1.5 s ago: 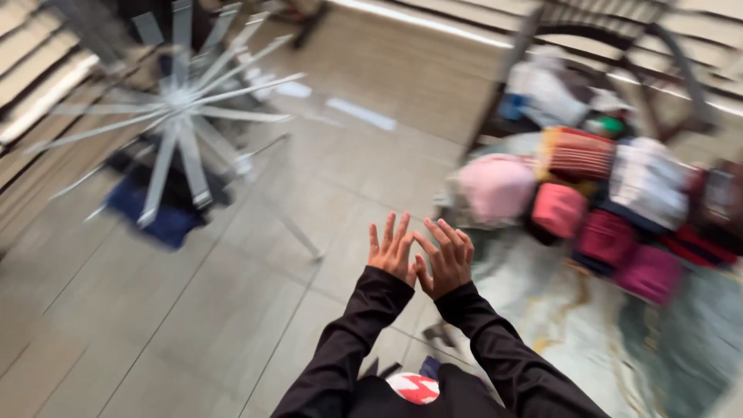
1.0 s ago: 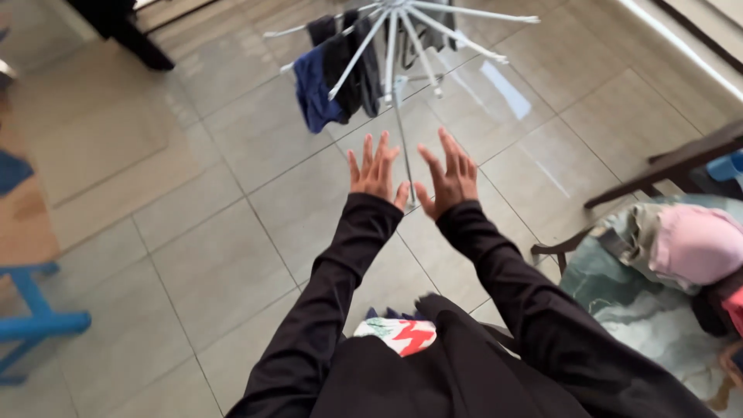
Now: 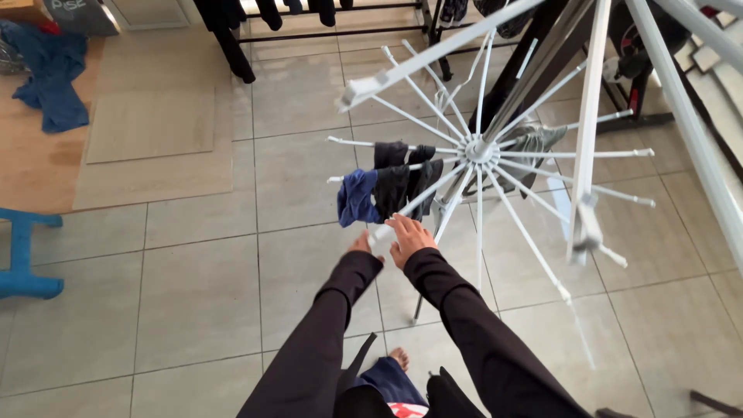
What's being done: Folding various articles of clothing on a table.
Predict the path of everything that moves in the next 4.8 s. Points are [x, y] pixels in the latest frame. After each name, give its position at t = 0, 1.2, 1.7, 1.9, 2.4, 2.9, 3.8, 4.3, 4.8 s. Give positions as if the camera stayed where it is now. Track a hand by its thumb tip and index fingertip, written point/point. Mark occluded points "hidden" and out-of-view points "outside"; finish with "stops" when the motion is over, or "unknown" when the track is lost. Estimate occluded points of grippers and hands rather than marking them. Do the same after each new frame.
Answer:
blue briefs: [356, 196] [427, 263] [412, 337] [396, 410] outside outside outside outside outside
white rotating drying rack: [478, 151] [481, 130] [481, 130] [481, 130] [481, 130] [481, 130] [481, 130] [481, 130] hidden
left hand: [383, 257]/[366, 228] [421, 294]/[415, 275] [421, 309]/[403, 286] [407, 363]/[417, 323] outside outside outside outside outside
right hand: [395, 246]/[390, 221] [434, 243]/[454, 249] [405, 346]/[422, 342] [405, 366]/[420, 367] outside outside outside outside outside

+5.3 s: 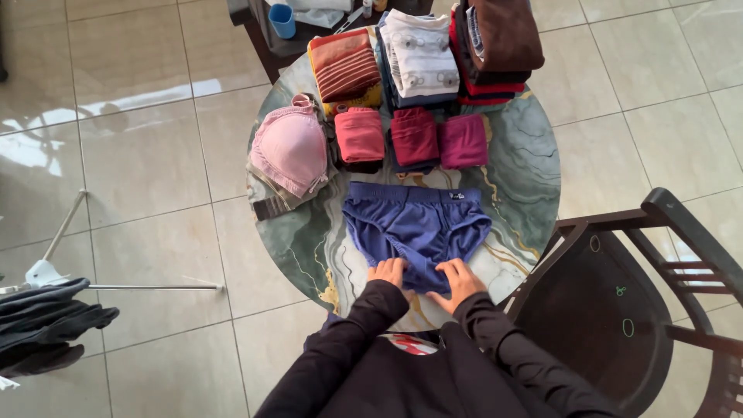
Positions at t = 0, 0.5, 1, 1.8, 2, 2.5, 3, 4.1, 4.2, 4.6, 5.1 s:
blue briefs: [416, 230] [418, 231] [415, 214] [416, 202] [418, 190] [415, 211] [414, 212] [420, 186] [416, 191] [405, 189] [389, 180]
left hand: [410, 299]/[408, 265] [397, 285]/[402, 275] [397, 226]/[388, 220] [396, 199]/[383, 195] [401, 198]/[391, 195] [390, 243]/[384, 234] [379, 247]/[382, 238] [401, 205]/[397, 179] [428, 230]/[430, 189] [431, 235]/[428, 192] [407, 209]/[412, 184]
right hand: [428, 297]/[435, 271] [444, 288]/[437, 277] [444, 222]/[450, 220] [441, 185]/[454, 187] [445, 189]/[452, 189] [445, 248]/[446, 245] [447, 260]/[439, 235] [477, 202]/[496, 208] [466, 216]/[486, 220] [446, 198]/[451, 202] [416, 209]/[417, 203]

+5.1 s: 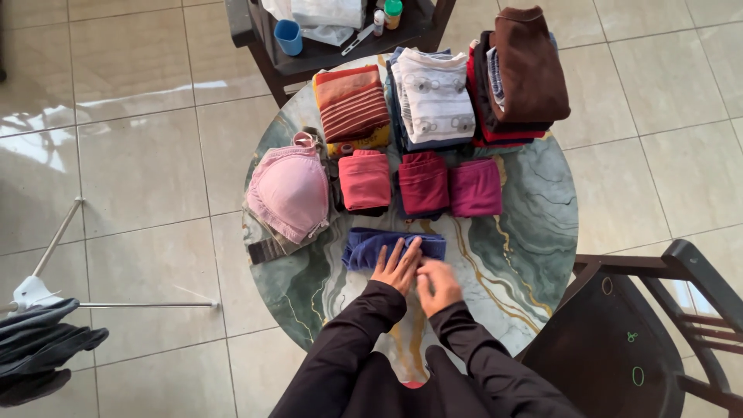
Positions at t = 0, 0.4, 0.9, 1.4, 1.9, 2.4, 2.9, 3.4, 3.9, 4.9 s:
blue briefs: [392, 248] [393, 250] [365, 246] [383, 257] [496, 261] [552, 179] [567, 168] [488, 256] stops
dark gray briefs: [46, 337] [46, 337] [46, 337] [46, 337] [46, 337] [46, 337] [46, 337] [46, 337] [46, 337] [84, 338]
left hand: [410, 273]/[417, 248] [413, 273]/[413, 251] [362, 249]/[343, 237] [376, 255]/[365, 242] [482, 269]/[469, 257] [453, 243]/[447, 244] [406, 271]/[410, 271] [290, 314]/[298, 302] [93, 409]/[92, 408] [138, 382]/[122, 382]
right hand: [420, 277]/[421, 270] [420, 264]/[441, 258] [352, 288]/[358, 261] [389, 256]/[393, 250] [498, 262]/[501, 251] [549, 177]/[574, 173] [524, 187]/[531, 155] [421, 228]/[421, 192] outside [14, 407]/[38, 389]

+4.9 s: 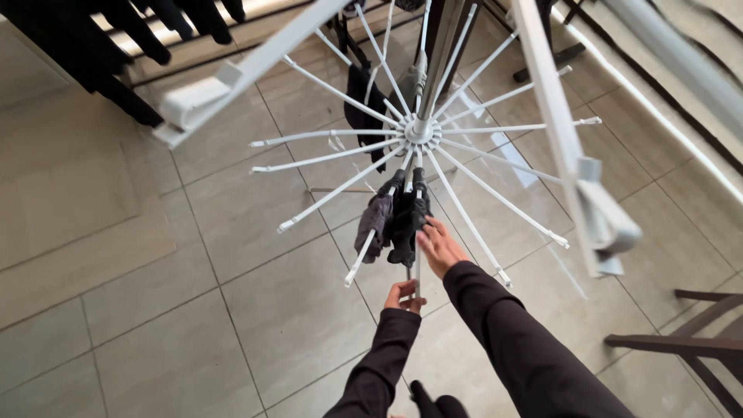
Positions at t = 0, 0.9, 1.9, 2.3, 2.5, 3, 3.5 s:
dark gray briefs: [410, 218] [428, 273] outside outside outside outside outside
left hand: [418, 298]/[412, 283] [516, 336]/[510, 300] outside outside outside outside outside
right hand: [423, 232]/[422, 234] outside outside outside outside outside outside

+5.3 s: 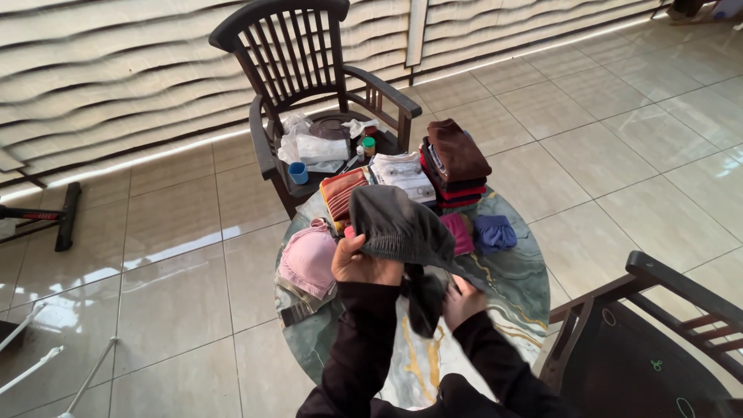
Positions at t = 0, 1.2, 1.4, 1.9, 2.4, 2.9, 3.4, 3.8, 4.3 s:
dark gray briefs: [406, 238] [427, 264] [425, 268] [412, 273] [421, 282] [425, 286] [436, 280] [428, 272] [418, 317]
left hand: [360, 242]/[367, 201] [404, 299]/[411, 314] [388, 289]/[407, 297] [316, 262]/[333, 247] [358, 271]/[350, 264] [370, 304]/[351, 283] [364, 269]/[356, 261] [349, 252]/[347, 245] [341, 347]/[337, 340]
right hand: [445, 282]/[442, 270] [486, 233]/[486, 221] [489, 231]/[493, 220] [506, 260]/[505, 245] [508, 270]/[500, 252] [499, 256]/[503, 251] [535, 247]/[535, 240] [517, 243]/[514, 230] [494, 360]/[491, 345]

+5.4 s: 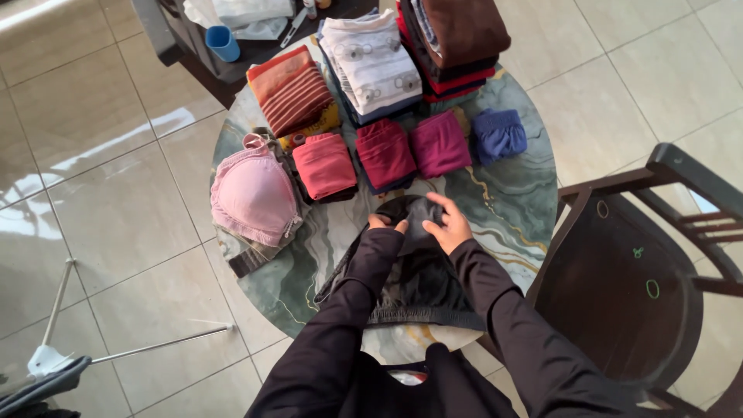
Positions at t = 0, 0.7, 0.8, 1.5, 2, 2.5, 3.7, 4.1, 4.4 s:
dark gray briefs: [416, 269] [414, 273] [416, 272] [417, 294] [410, 292] [407, 296] [407, 319] stops
left hand: [404, 223]/[383, 221] [391, 238]/[378, 204] [389, 240]/[384, 204] [380, 255]/[384, 248] [383, 283]/[379, 271] [378, 266]/[379, 246] [362, 347]/[366, 344] [379, 346]/[385, 324] [367, 351]/[386, 316]
right hand: [425, 222]/[435, 194] [429, 229]/[434, 200] [431, 225]/[438, 194] [447, 259]/[440, 252] [435, 280]/[426, 271] [424, 256]/[425, 248] [449, 345]/[436, 336] [410, 348]/[413, 320] [400, 348]/[403, 307]

